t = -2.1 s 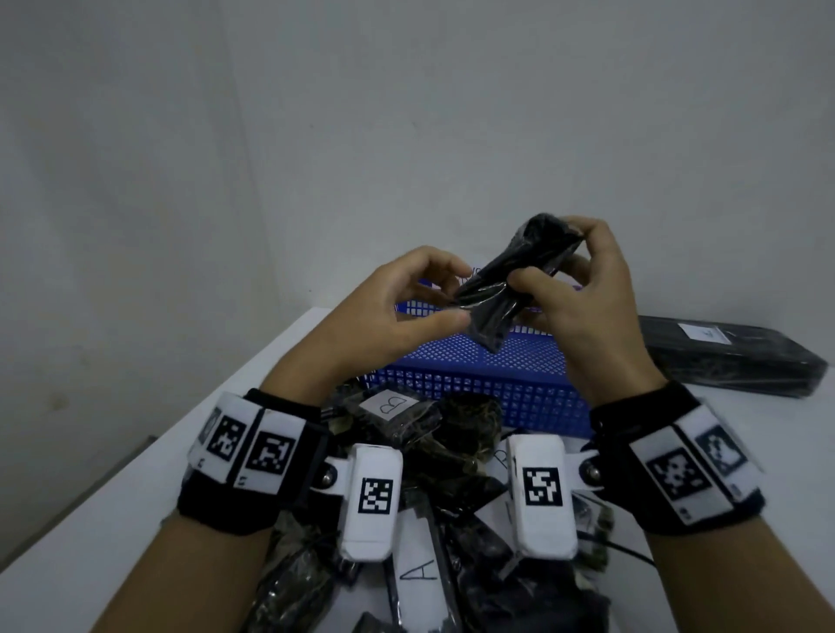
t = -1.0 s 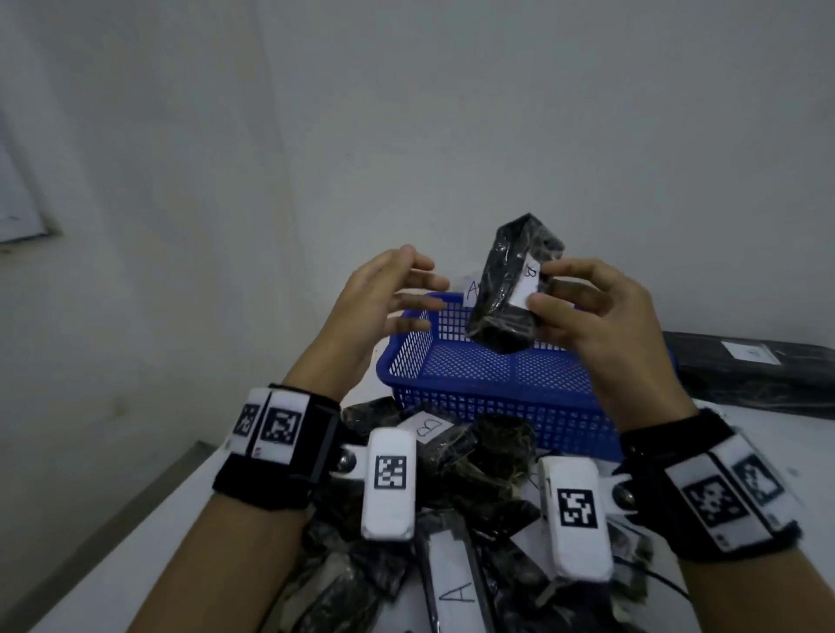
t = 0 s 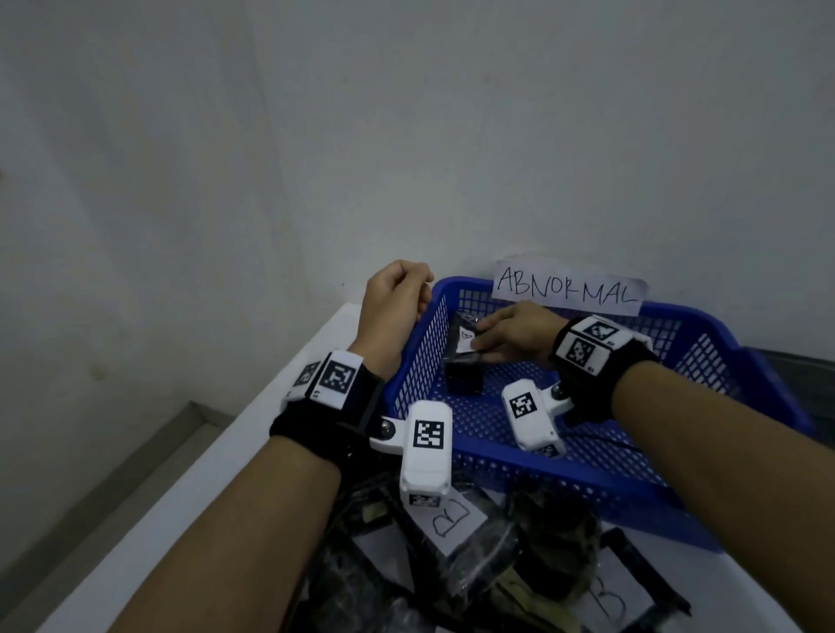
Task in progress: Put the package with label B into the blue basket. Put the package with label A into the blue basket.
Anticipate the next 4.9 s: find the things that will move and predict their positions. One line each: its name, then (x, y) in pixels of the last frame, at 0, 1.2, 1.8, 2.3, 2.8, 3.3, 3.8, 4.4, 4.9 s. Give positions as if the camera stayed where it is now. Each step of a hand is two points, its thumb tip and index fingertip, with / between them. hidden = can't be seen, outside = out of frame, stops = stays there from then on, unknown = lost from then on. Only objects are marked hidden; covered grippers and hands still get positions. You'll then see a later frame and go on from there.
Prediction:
black wrapped block package labeled B: (463, 352) (447, 434) hidden hidden hidden hidden hidden hidden hidden
dark wrapped package with barcode label A: hidden (281, 551) (579, 462) (628, 412) (688, 415) (698, 408) (687, 393) (721, 432) (728, 450)
left hand: (423, 272)/(431, 285) (227, 370)/(246, 394) (557, 369)/(524, 404) (609, 411)/(583, 365) (697, 377)/(682, 337) (652, 395)/(635, 341) (631, 406)/(628, 335) (655, 401)/(653, 373) (682, 440)/(689, 381)
right hand: (471, 347)/(475, 337) (304, 565)/(340, 505) (616, 460)/(596, 397) (626, 423)/(656, 365) (733, 375)/(731, 375) (725, 410)/(737, 363) (754, 385)/(712, 379) (731, 418)/(744, 385) (736, 430)/(717, 426)

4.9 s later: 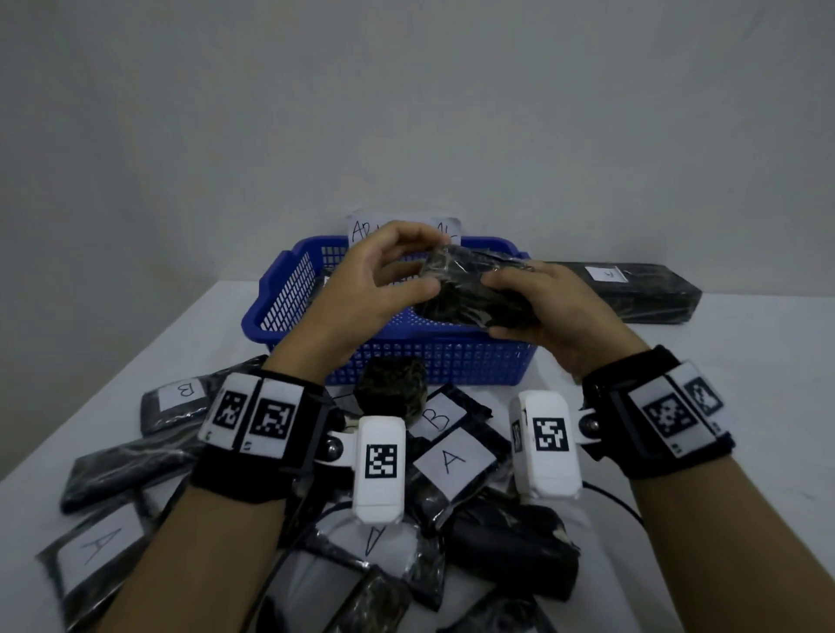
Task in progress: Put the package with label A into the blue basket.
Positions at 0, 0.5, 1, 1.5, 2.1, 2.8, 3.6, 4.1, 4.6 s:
dark wrapped package with barcode label A: (475, 286) (463, 250) (481, 230) (459, 213) (456, 223) (401, 245) (447, 255) (436, 254) (396, 247)
left hand: (440, 278)/(440, 241) (437, 269)/(425, 215) (418, 220)/(430, 202) (375, 180)/(412, 181) (437, 245)/(427, 226) (408, 225)/(415, 214) (430, 261)/(415, 217) (424, 276)/(423, 216) (366, 209)/(382, 202)
right hand: (481, 275)/(477, 280) (479, 229)/(476, 229) (481, 225)/(507, 202) (428, 241)/(481, 163) (443, 222)/(467, 186) (432, 229)/(429, 197) (453, 257)/(452, 196) (442, 237)/(447, 223) (404, 332)/(435, 154)

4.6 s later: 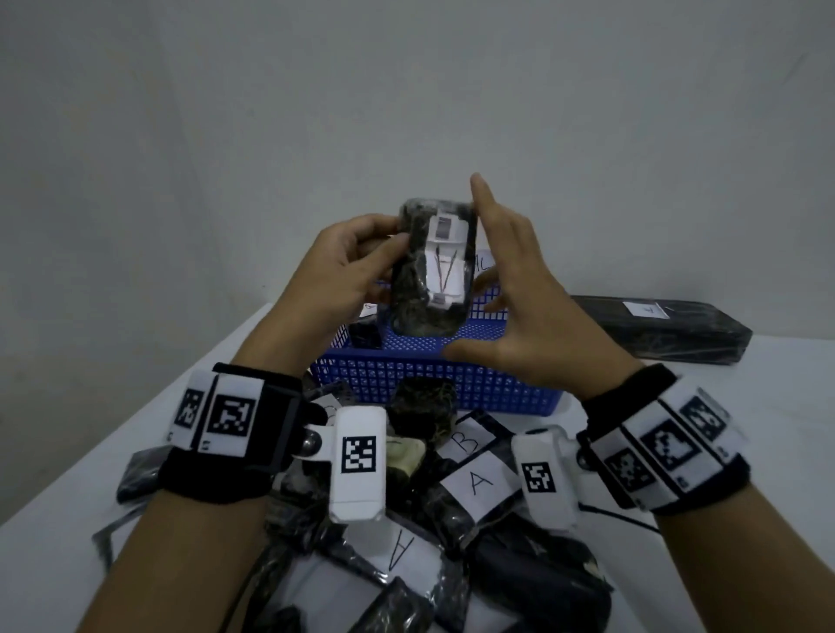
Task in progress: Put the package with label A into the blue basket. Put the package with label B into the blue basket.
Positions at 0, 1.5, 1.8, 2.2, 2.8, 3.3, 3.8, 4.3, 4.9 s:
dark wrapped package with barcode label A: (433, 268) (397, 315) (397, 317) (401, 330) stops
small camouflage cube package: (423, 407) (423, 407) (423, 407) (423, 407) (420, 413) (429, 283) (470, 292) (466, 288) (472, 286)
left hand: (407, 235)/(422, 229) (349, 255)/(352, 256) (350, 261)/(355, 265) (348, 251)/(353, 255) (336, 230)/(346, 234) (414, 269)/(426, 270) (462, 281)/(459, 274) (450, 263)/(448, 263) (454, 253)/(457, 246)
right hand: (436, 350)/(472, 186) (389, 341)/(394, 299) (390, 343)/(394, 299) (396, 265)/(402, 244) (439, 431)/(384, 395) (446, 267)/(415, 279) (475, 289)/(473, 271) (471, 293)/(467, 261) (477, 296)/(485, 260)

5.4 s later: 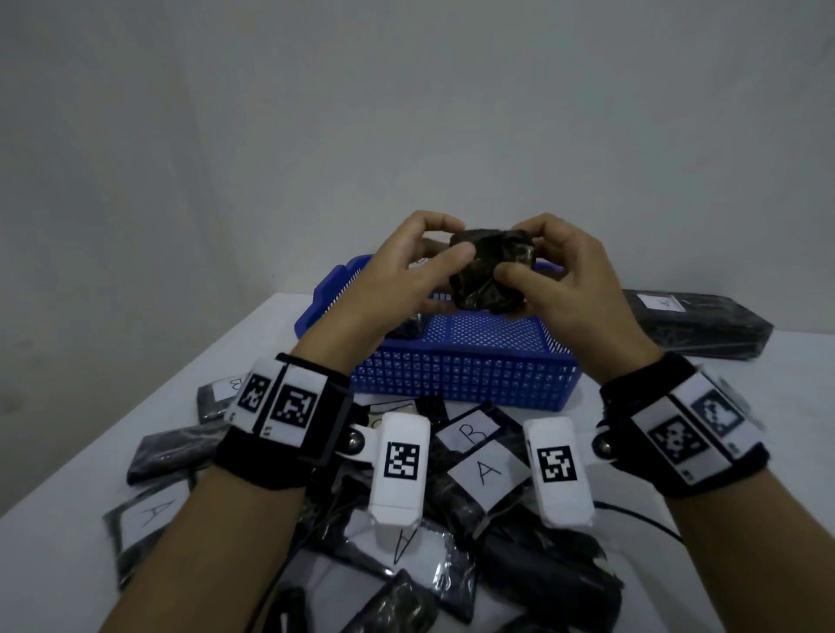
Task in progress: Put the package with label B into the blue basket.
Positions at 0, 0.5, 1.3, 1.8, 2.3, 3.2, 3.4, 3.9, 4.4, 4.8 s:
small camouflage cube package: (491, 270) (503, 285) (506, 275) (491, 271) (479, 261) (489, 268) (487, 266) (481, 265) (479, 258) (484, 270)
left hand: (467, 245)/(469, 236) (484, 287)/(478, 257) (487, 285)/(486, 239) (455, 280)/(465, 237) (462, 262)/(464, 227) (459, 270)/(465, 238) (457, 274)/(457, 229) (469, 273)/(467, 222) (445, 265)/(457, 197) (445, 268)/(459, 218)
right hand: (497, 265)/(503, 252) (501, 266)/(487, 272) (508, 267)/(513, 251) (498, 261)/(492, 260) (485, 256)/(491, 239) (490, 260)/(494, 227) (500, 247)/(492, 247) (487, 245)/(494, 212) (495, 248)/(502, 241) (491, 260)/(497, 238)

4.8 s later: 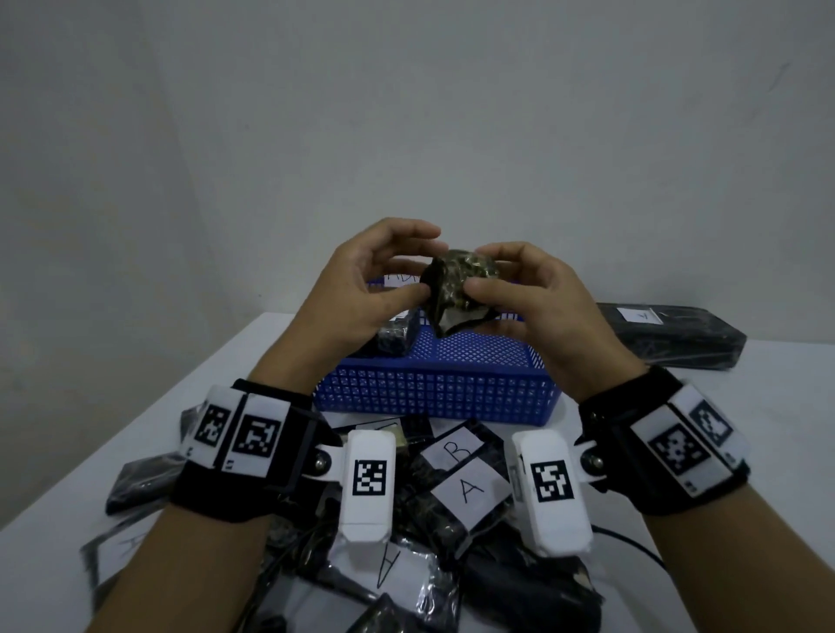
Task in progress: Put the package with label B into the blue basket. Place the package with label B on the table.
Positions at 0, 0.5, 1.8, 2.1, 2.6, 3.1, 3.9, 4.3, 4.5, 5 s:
small camouflage cube package: (461, 291) (452, 266) (423, 246) (431, 286) (427, 313) (435, 326) stops
flat black package labeled B: (146, 480) (146, 480) (146, 480) (146, 480) (146, 480) (146, 480) (200, 464) (230, 359) (324, 302) (455, 293)
left hand: (424, 289)/(436, 241) (428, 260)/(420, 267) (321, 205)/(357, 235) (313, 232)/(351, 250) (372, 273)/(367, 295) (362, 251)/(358, 274) (173, 484)/(168, 453) (168, 302)/(182, 356) (251, 264)/(285, 298) (426, 293)/(431, 284)
right hand: (467, 281)/(473, 259) (448, 299)/(466, 221) (434, 278)/(438, 228) (437, 299)/(431, 265) (440, 323)/(439, 309) (427, 265)/(436, 241) (213, 442)/(221, 415) (246, 360)/(240, 331) (355, 285)/(348, 284) (477, 289)/(484, 276)

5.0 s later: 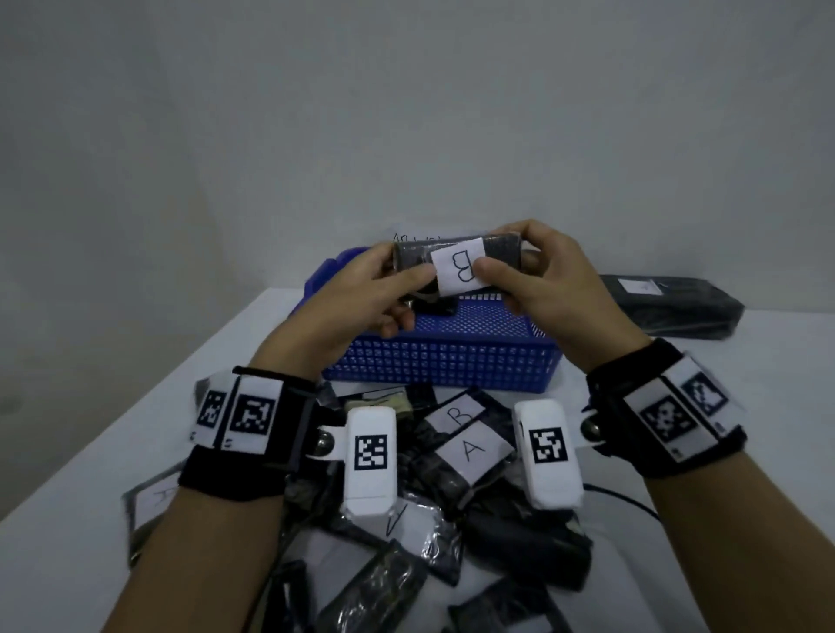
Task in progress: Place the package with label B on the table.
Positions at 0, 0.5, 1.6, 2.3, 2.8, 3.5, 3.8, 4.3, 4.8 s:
flat black package labeled B: (458, 265) (460, 279) (468, 272) (465, 267) (462, 278) (481, 264) (467, 274) (470, 259) (467, 247)
left hand: (430, 264)/(434, 256) (441, 264)/(437, 262) (438, 271)/(437, 246) (438, 255)/(438, 251) (425, 267)/(435, 240) (426, 218)/(477, 238) (454, 259)/(466, 267) (464, 298)/(456, 248) (427, 237)/(448, 236)
right hand: (480, 260)/(486, 248) (472, 253)/(465, 279) (482, 255)/(483, 247) (479, 256)/(477, 262) (479, 278)/(476, 241) (441, 277)/(475, 239) (430, 341)/(469, 203) (461, 258)/(477, 214) (440, 276)/(474, 210)

